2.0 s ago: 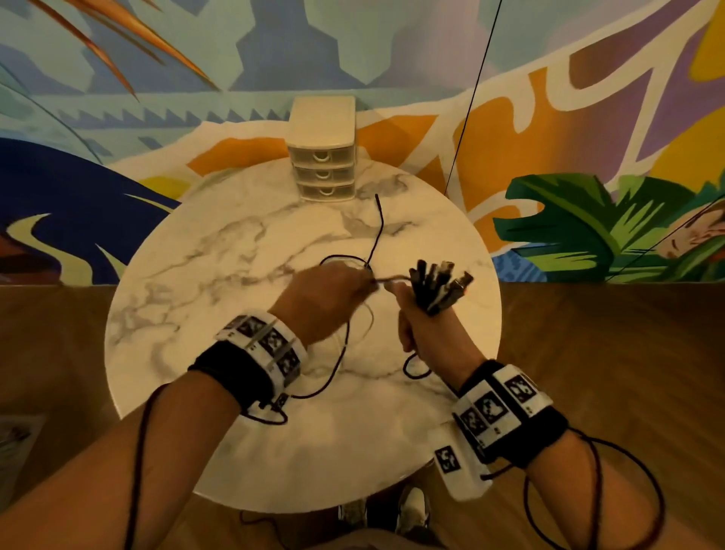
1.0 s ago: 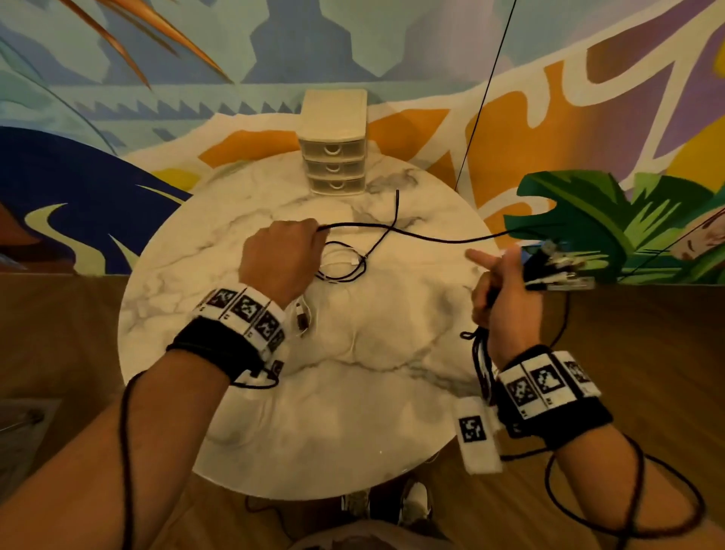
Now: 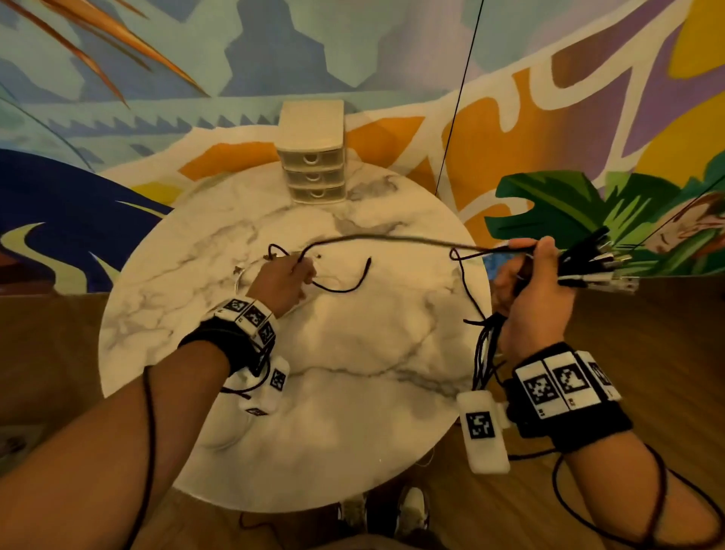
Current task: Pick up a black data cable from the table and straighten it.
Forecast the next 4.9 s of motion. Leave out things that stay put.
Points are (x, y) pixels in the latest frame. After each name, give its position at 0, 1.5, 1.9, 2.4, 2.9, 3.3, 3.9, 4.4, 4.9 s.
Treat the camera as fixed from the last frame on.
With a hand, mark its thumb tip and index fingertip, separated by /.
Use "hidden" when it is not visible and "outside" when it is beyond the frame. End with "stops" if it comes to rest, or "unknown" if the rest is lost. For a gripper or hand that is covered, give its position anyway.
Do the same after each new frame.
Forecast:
bundle of data cables: (572, 265) (545, 260) (428, 275) (514, 271) (537, 279) (553, 289) outside outside outside
black data cable: (368, 237) (384, 270) (400, 340) (435, 308) (443, 313) (481, 329) (626, 351) (616, 374) (662, 498)
left hand: (307, 258)/(313, 277) (327, 230)/(313, 242) (391, 283)/(381, 284) (311, 323)/(310, 290) (344, 310)/(338, 315) (469, 314)/(472, 287) (591, 255)/(595, 276) (541, 330)/(538, 339) outside
right hand: (549, 238)/(517, 253) (517, 241)/(495, 265) (402, 278)/(401, 312) (478, 272)/(488, 302) (498, 275)/(507, 310) (511, 285)/(522, 319) outside outside outside

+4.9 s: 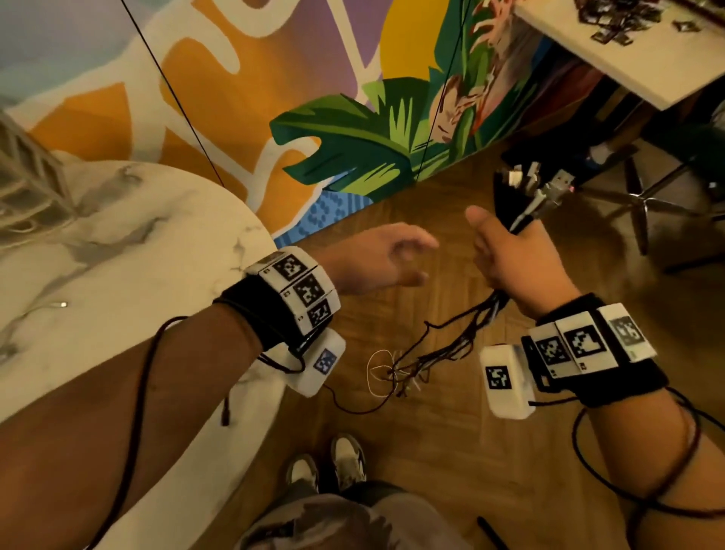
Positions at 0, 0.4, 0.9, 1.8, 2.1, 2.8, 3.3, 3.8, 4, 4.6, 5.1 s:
bundle of data cables: (510, 227) (478, 200) (445, 239) (512, 193) (427, 189) (382, 219) (371, 196) (334, 134) (328, 133) (333, 215) (299, 232)
black data cable: (391, 391) (349, 355) (310, 320) hidden hidden hidden hidden hidden hidden hidden hidden
left hand: (430, 278)/(438, 248) (466, 268)/(464, 270) (262, 359)/(252, 356) (502, 261)/(504, 265) (463, 179)/(436, 198) (384, 188)/(354, 197) (385, 198)/(362, 217) (319, 106)/(303, 126) (312, 110)/(299, 129) (339, 209)/(331, 229) (314, 172)/(310, 196)
right hand: (466, 207)/(480, 245) (433, 172)/(433, 225) (413, 203)/(431, 244) (469, 169)/(468, 207) (386, 254)/(395, 262) (387, 284)/(389, 294) (350, 243)/(361, 259) (371, 301)/(380, 316) (368, 305)/(381, 320) (334, 243)/(330, 249) (383, 297)/(383, 278)

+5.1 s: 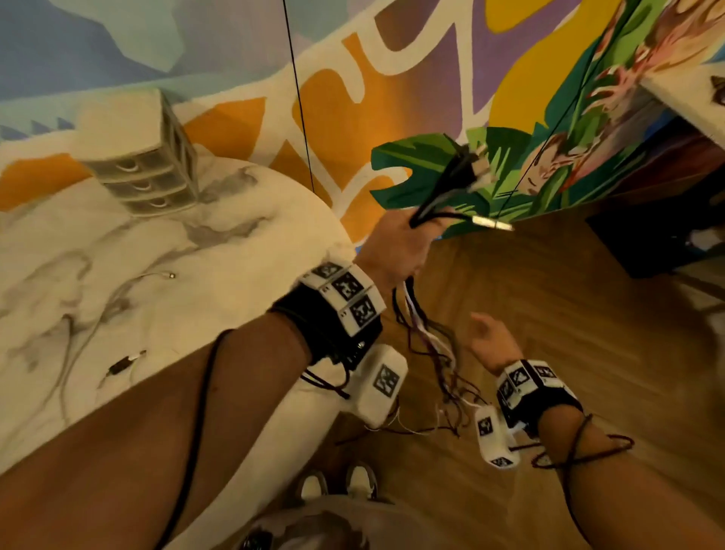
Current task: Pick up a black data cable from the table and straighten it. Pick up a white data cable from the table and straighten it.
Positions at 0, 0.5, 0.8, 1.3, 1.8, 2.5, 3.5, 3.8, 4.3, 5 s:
bundle of data cables: (417, 272) (440, 271) (422, 281) (371, 386) (348, 354) (314, 374) (293, 343) (258, 341) (275, 337) (383, 279)
white data cable with dark tag: (130, 365) (130, 365) (130, 365) (130, 365) (130, 365) (173, 409) (128, 411) (123, 445) (149, 444) (153, 299)
left hand: (443, 219)/(440, 243) (445, 324)/(436, 308) (406, 254)/(378, 269) (404, 283)/(387, 296) (202, 314)/(199, 323) (213, 428)/(217, 424) (145, 318)/(153, 320) (212, 325)/(221, 328) (244, 308)/(262, 306) (151, 282)/(159, 287)
right hand: (457, 345)/(459, 324) (401, 269)/(391, 309) (395, 266)/(391, 297) (347, 327)/(342, 309) (324, 337)/(294, 337) (291, 370)/(267, 397) (268, 323)/(248, 347) (222, 346)/(212, 370) (239, 339)/(228, 372) (353, 250)/(363, 296)

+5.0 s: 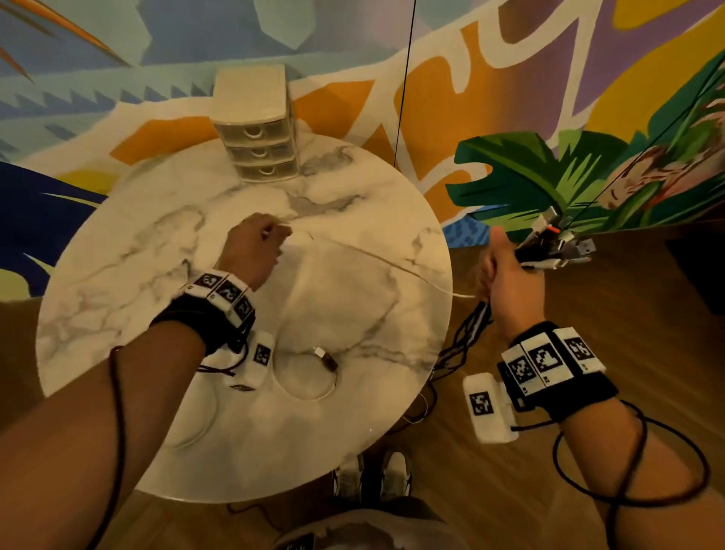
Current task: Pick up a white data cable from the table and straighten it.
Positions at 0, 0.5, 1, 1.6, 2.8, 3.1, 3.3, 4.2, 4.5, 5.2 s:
bundle of data cables: (523, 259) (454, 253) (542, 237) (655, 257) (685, 304) (702, 271) (688, 268) (607, 323) (603, 308) (621, 177)
white data cable with dark tag: (328, 244) (434, 250) (423, 232) (568, 189) (635, 346) hidden hidden hidden hidden hidden
left hand: (284, 237)/(289, 242) (405, 269)/(412, 261) (278, 263)/(265, 288) (488, 129)/(487, 183) (571, 320)/(550, 295) (697, 315)/(706, 311) (687, 266)/(698, 282) (669, 315)/(629, 307) (623, 315)/(579, 321) (672, 167)/(657, 182)
right hand: (493, 228)/(499, 272) (421, 248)/(425, 271) (511, 216)/(499, 228) (639, 220)/(634, 234) (667, 255)/(638, 299) (703, 215)/(653, 233) (714, 226)/(627, 247) (552, 334)/(557, 352) (560, 322)/(569, 335) (512, 366)/(520, 389)

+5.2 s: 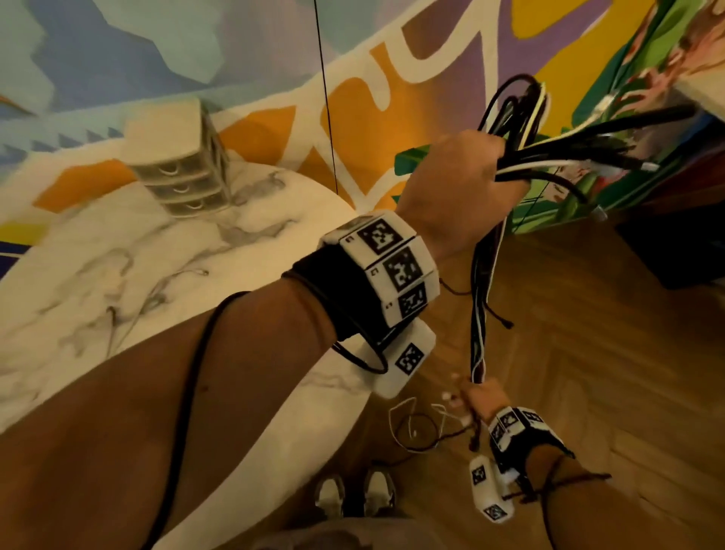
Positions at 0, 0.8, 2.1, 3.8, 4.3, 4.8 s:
bundle of data cables: (504, 181) (473, 273) (409, 271) hidden (381, 342) (354, 353)
white data cable: (134, 318) (134, 318) (134, 318) (134, 318) (134, 318) (69, 494)
left hand: (517, 173)/(495, 191) (486, 280)/(480, 285) (450, 184)/(447, 208) (445, 278)/(442, 277) (241, 335)/(232, 340) (204, 413)/(204, 399)
right hand: (454, 375)/(463, 397) (442, 316)/(440, 294) (464, 380)/(476, 386) unknown

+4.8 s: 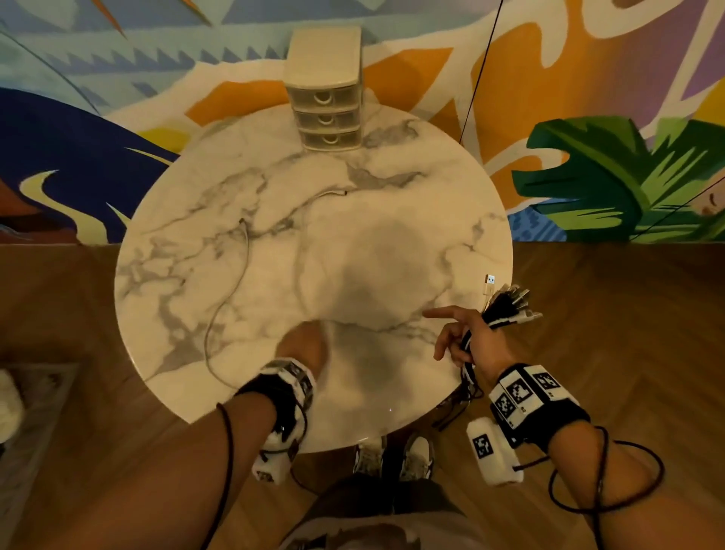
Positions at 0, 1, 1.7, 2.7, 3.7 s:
bundle of data cables: (487, 320) (507, 324) (520, 302) (543, 308) (593, 349)
white data cable: (232, 369) (282, 300) (279, 320) (373, 357) (660, 345)
left hand: (319, 336)/(317, 323) (443, 323)/(435, 299) (458, 341)/(452, 342) (298, 330)/(289, 333) (564, 227)/(576, 235)
right hand: (457, 310)/(423, 313) (478, 317)/(454, 330) (494, 288)/(470, 304) (529, 286)/(499, 302) (545, 338)/(553, 383)

